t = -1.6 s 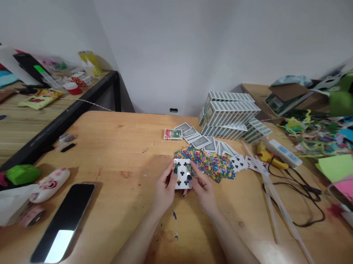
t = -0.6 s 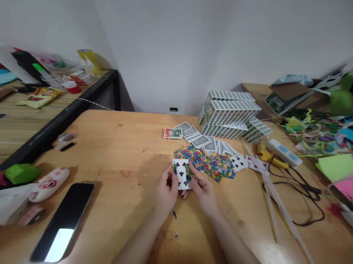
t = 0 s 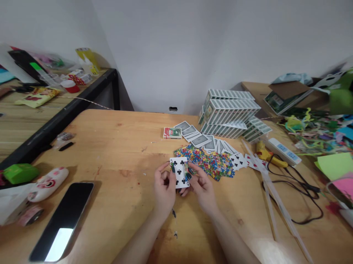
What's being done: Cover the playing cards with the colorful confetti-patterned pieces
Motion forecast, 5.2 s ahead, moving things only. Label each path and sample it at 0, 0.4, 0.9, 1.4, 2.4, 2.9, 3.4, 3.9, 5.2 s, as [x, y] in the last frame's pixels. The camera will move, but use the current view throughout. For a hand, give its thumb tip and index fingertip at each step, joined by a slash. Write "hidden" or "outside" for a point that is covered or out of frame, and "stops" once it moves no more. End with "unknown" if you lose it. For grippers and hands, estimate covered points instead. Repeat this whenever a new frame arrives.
five of clubs card with confetti-patterned wrap: [180, 172] [181, 174] [181, 174] [180, 175] [177, 172] [181, 174] [183, 176] [187, 176] [187, 173]
left hand: [174, 172]/[169, 165] [173, 172]/[170, 169] [173, 172]/[170, 169] [173, 172]/[170, 170] [169, 170]/[166, 167] [175, 171]/[173, 159] [180, 176]/[176, 163] [183, 188]/[178, 163] [183, 180]/[178, 159]
right hand: [190, 177]/[188, 164] [190, 177]/[190, 168] [190, 177]/[190, 169] [190, 178]/[190, 170] [187, 183]/[187, 166] [190, 178]/[191, 162] [191, 177]/[193, 165] [195, 176]/[195, 164] [194, 175]/[196, 160]

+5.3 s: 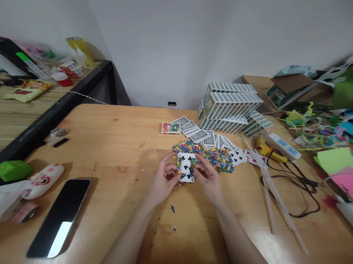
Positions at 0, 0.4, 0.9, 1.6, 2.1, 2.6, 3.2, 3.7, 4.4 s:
five of clubs card with confetti-patterned wrap: [186, 168] [182, 170] [180, 171] [179, 171] [179, 171] [179, 172] [182, 173] [183, 179] [184, 180]
left hand: [183, 175]/[175, 155] [183, 174]/[175, 160] [173, 168]/[170, 162] [171, 167]/[168, 162] [171, 166]/[168, 162] [172, 166]/[169, 163] [175, 167]/[177, 163] [177, 170]/[179, 167] [177, 172]/[179, 169]
right hand: [193, 171]/[196, 155] [190, 173]/[192, 157] [188, 175]/[191, 159] [186, 176]/[190, 160] [186, 176]/[189, 160] [186, 176]/[189, 161] [189, 175]/[189, 164] [191, 171]/[190, 169] [190, 172]/[189, 171]

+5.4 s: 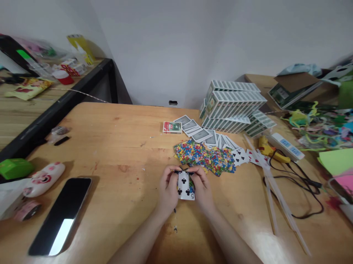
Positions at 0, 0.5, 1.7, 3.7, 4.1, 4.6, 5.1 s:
five of clubs card with confetti-patterned wrap: [186, 183] [185, 186] [181, 178] [184, 181] [182, 182] [185, 176] [185, 172]
left hand: [177, 174]/[180, 172] [176, 176]/[181, 177] [179, 166]/[183, 168] unknown
right hand: [192, 174]/[189, 174] [193, 172]/[190, 174] [189, 174]/[184, 176] [189, 177]/[185, 177] [189, 180]/[181, 175] [190, 176]/[184, 173] [192, 174]/[187, 170]

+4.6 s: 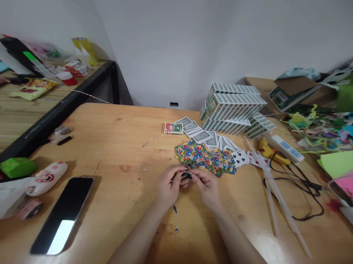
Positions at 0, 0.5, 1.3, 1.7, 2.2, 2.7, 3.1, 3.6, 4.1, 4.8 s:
right hand: [191, 176]/[186, 173] [193, 175]/[188, 170] [192, 172]/[190, 170] [192, 173]/[190, 170] [192, 174]/[189, 172] [191, 175]/[189, 172] [195, 176]/[189, 172] [198, 175]/[192, 171] [194, 172]/[193, 171] [193, 179]/[186, 171]

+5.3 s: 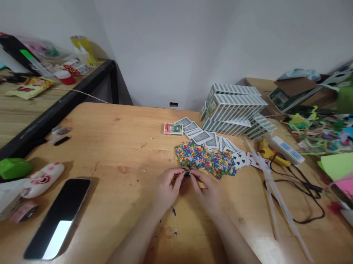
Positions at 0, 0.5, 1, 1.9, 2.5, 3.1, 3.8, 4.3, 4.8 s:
five of clubs card with confetti-patterned wrap: [186, 174] [190, 172] [188, 173] [191, 171] [180, 173] [179, 172] [177, 172] [173, 176] [175, 178]
left hand: [181, 175]/[183, 172] [184, 181]/[191, 172] [184, 178]/[187, 174] [182, 180]/[190, 172] [176, 166]/[175, 166] [175, 165]/[176, 162] [171, 168]/[173, 164] [170, 174]/[170, 172] [170, 175]/[172, 169]
right hand: [192, 178]/[188, 173] [200, 176]/[195, 171] [196, 176]/[191, 172] [201, 175]/[192, 169] [189, 171]/[189, 173] [186, 172]/[186, 159] [183, 168]/[184, 177] [182, 172]/[178, 163] [183, 175]/[180, 165]

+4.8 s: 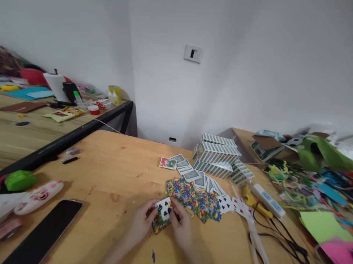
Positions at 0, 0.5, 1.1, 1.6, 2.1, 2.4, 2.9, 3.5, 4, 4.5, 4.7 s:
five of clubs card with confetti-patterned wrap: [163, 213] [163, 214] [168, 212] [167, 214] [168, 213] [168, 213] [170, 211] [169, 212] [167, 213] stops
left hand: [159, 209]/[161, 204] [160, 208]/[162, 201] [165, 202]/[168, 200] [162, 204]/[166, 202] [163, 203]/[166, 200] [164, 201]/[166, 199] [165, 200]/[168, 198] [164, 198]/[168, 198] [167, 196]/[167, 198] [163, 196]/[165, 196] [164, 197]/[165, 198]
right hand: [170, 212]/[169, 200] [171, 209]/[169, 208] [176, 204]/[176, 201] [174, 207]/[172, 204] [175, 206]/[172, 201] [175, 204]/[172, 200] [177, 203]/[174, 200] [177, 203]/[174, 200] [175, 203]/[173, 204] [168, 206]/[170, 201] [172, 202]/[170, 200]

